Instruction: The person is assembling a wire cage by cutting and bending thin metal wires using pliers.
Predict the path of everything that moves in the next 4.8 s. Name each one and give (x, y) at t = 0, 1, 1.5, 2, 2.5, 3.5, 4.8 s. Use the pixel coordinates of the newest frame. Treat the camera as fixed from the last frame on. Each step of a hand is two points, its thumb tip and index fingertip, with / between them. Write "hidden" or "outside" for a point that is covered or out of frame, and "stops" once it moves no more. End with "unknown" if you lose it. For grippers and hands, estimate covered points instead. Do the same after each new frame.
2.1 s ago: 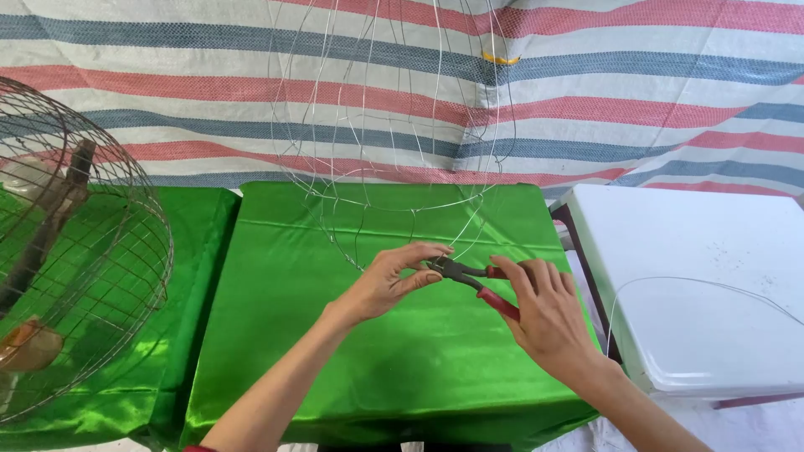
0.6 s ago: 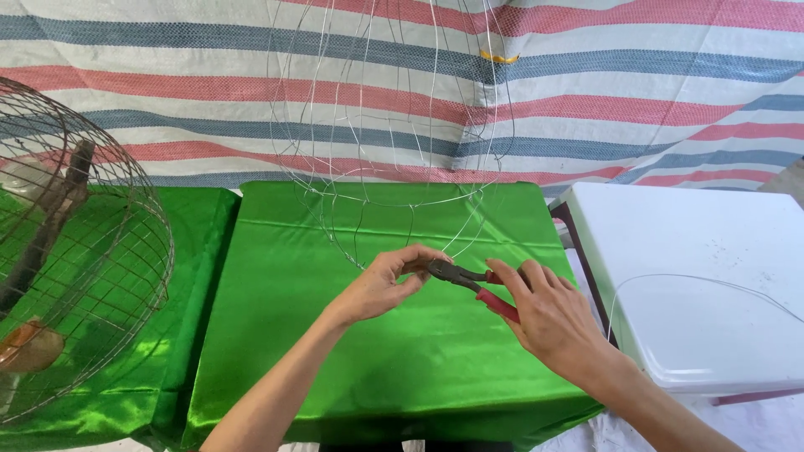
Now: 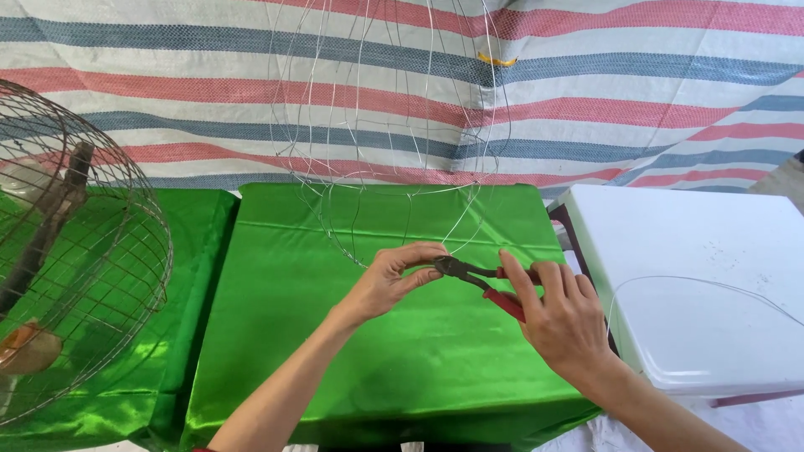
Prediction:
red-handled pliers: (487, 281) (466, 325) (447, 328) (435, 328) stops
unfinished silver wire cage frame: (389, 119) (390, 128) (385, 144) (385, 149) (388, 152) stops
left hand: (438, 274)/(451, 257) (410, 271)/(428, 264) (404, 304)/(417, 271) (390, 307)/(402, 318) (392, 315)/(400, 323) stops
right hand: (495, 293)/(507, 254) (472, 343)/(466, 344) (450, 339)/(450, 347) (440, 346)/(441, 351) (440, 336)/(438, 345) (441, 342)/(434, 328) (439, 341)/(440, 342)

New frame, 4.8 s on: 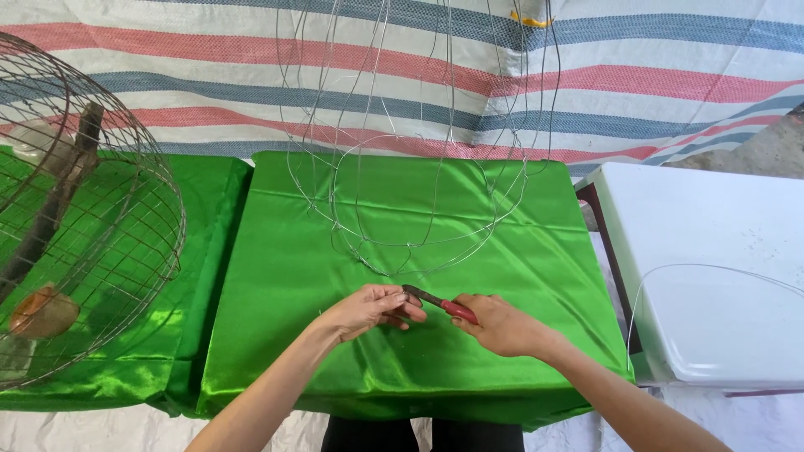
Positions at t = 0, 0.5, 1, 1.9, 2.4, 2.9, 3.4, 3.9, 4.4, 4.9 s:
red-handled pliers: (448, 306) (446, 306) (450, 312) (450, 324) (452, 323) (455, 322) (450, 318) (450, 323) (455, 328) (459, 310)
left hand: (405, 297)/(420, 302) (402, 296)/(417, 300) (411, 301)/(417, 303) (429, 290)/(435, 280) (431, 284)/(434, 278) (428, 283)/(431, 277) (427, 281)/(431, 277) (427, 283)/(432, 281) (419, 278)/(425, 280) (411, 287)/(418, 287)
right hand: (455, 322)/(456, 323) (455, 321)/(460, 332) (458, 333)/(456, 329) (458, 339)/(453, 341) (455, 335)/(459, 344) (457, 333)/(459, 341) (458, 333)/(456, 328) (457, 330)/(462, 320) (460, 348)/(467, 351) (459, 332)/(469, 337)

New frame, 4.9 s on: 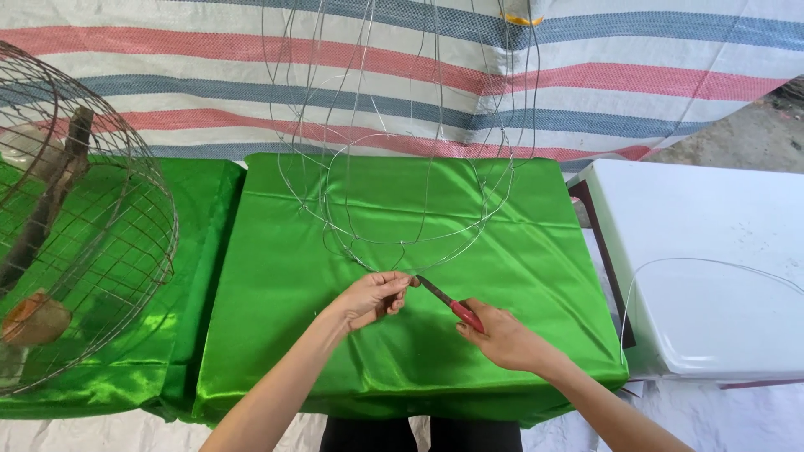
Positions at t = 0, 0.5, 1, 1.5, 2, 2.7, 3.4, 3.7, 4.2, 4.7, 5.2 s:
red-handled pliers: (456, 306) (450, 311) (442, 311) (443, 315) (444, 313) (444, 320) (452, 322) (456, 317) (459, 301) (457, 293) (524, 283)
left hand: (408, 284)/(415, 284) (399, 297)/(406, 280) (400, 298)/(397, 281) (403, 301)/(401, 281) (404, 280)/(414, 275) (425, 279)/(427, 283) (421, 281)/(425, 285) (415, 279)/(417, 283) (400, 288)/(415, 285) (408, 290)/(421, 283) (422, 301)/(432, 300)
right hand: (456, 328)/(466, 332) (455, 330)/(455, 323) (446, 324)/(454, 333) (445, 330)/(454, 340) (449, 331)/(454, 335) (456, 336)/(457, 327) (451, 343)/(460, 346) (457, 340)/(469, 346) (461, 318)/(461, 321) (463, 312)/(459, 310) (525, 303)/(527, 289)

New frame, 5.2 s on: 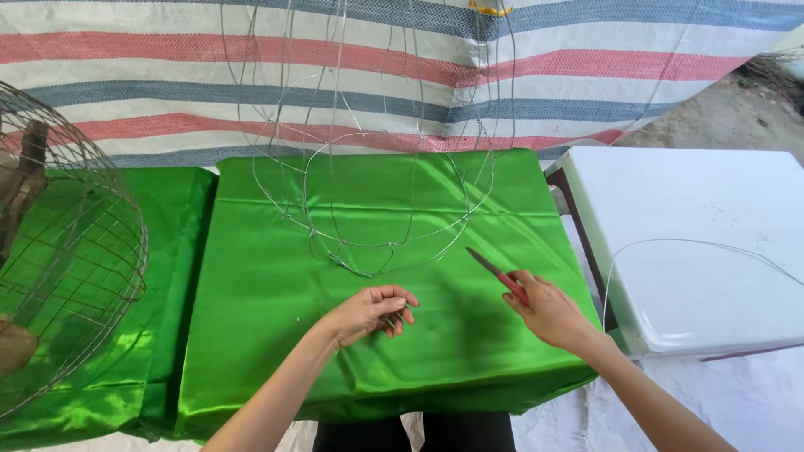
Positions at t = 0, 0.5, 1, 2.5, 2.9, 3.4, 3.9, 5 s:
red-handled pliers: (504, 277) (512, 258) (519, 267) stops
unfinished silver wire cage frame: (372, 121) (372, 121) (372, 121) (379, 96) (382, 95) (380, 99) stops
left hand: (404, 302)/(415, 300) (394, 297)/(410, 288) (399, 300)/(415, 285) (449, 201)/(447, 222) (454, 205)/(452, 225) (451, 201)/(442, 226) (452, 208)/(445, 232) (452, 227)/(452, 238)
right hand: (506, 297)/(508, 282) (505, 273)/(521, 254) (463, 247)/(465, 217) (452, 246)/(443, 224) (450, 253)/(443, 218) (447, 246)/(440, 219) (442, 229)/(430, 252) (493, 223)/(488, 212)

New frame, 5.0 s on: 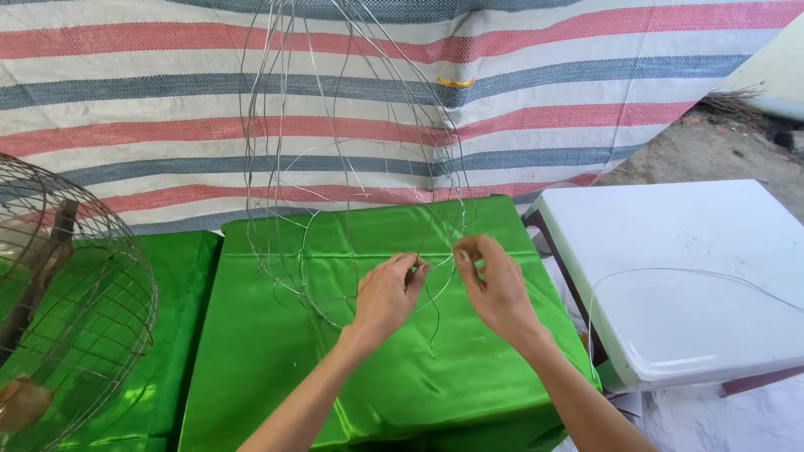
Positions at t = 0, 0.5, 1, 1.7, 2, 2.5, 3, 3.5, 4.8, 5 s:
unfinished silver wire cage frame: (356, 166) (354, 167) (347, 169) (350, 167) (350, 167) (364, 167) (371, 171) (367, 165) (345, 173) (349, 199)
left hand: (423, 265)/(426, 275) (428, 274)/(427, 272) (426, 271)/(429, 282) (420, 281)/(424, 280) (419, 276)/(423, 274) (433, 295)/(430, 289) (438, 328)/(439, 298) (240, 270)/(245, 271) (239, 299)/(238, 295) (252, 315)/(249, 314)
right hand: (459, 258)/(454, 249) (428, 217)/(408, 219) (417, 208)/(403, 220) (422, 224)/(395, 208) (418, 224)/(393, 219) (483, 229)/(482, 212) (478, 244)/(477, 236) (474, 244)/(476, 228) (472, 259)/(470, 246) (465, 272)/(462, 258)

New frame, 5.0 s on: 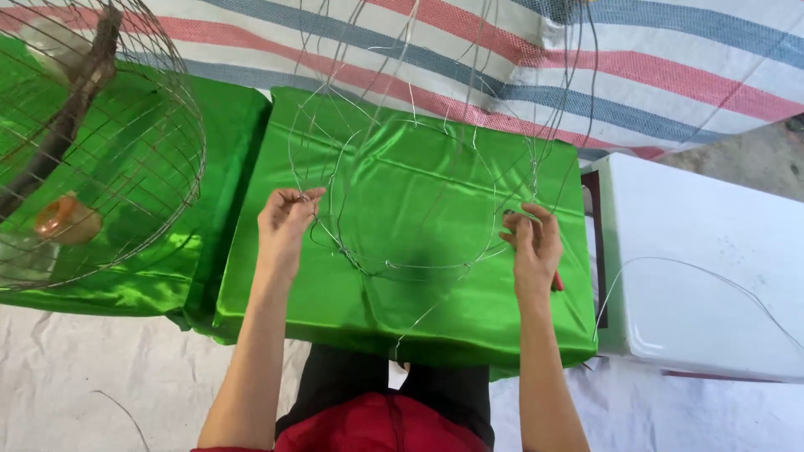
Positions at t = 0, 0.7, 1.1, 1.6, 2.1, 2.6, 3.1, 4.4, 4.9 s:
unfinished silver wire cage frame: (433, 107) (434, 112) (431, 104) (438, 100) (436, 102) (440, 93) (418, 87) (424, 104) (406, 92)
left hand: (312, 201)/(307, 199) (312, 194)/(314, 188) (316, 189)/(304, 181) (319, 195)/(287, 166) (269, 138)/(271, 136) (285, 130)/(292, 112) (277, 113)/(283, 109) (449, 262)/(444, 236) (445, 227)/(446, 235)
right hand: (525, 220)/(527, 205) (522, 197)/(542, 160) (518, 200)/(534, 157) (615, 117)/(605, 97) (574, 121)/(556, 119) (545, 126)/(542, 124) (526, 125)/(527, 126) (477, 264)/(466, 259) (430, 275)/(431, 250)

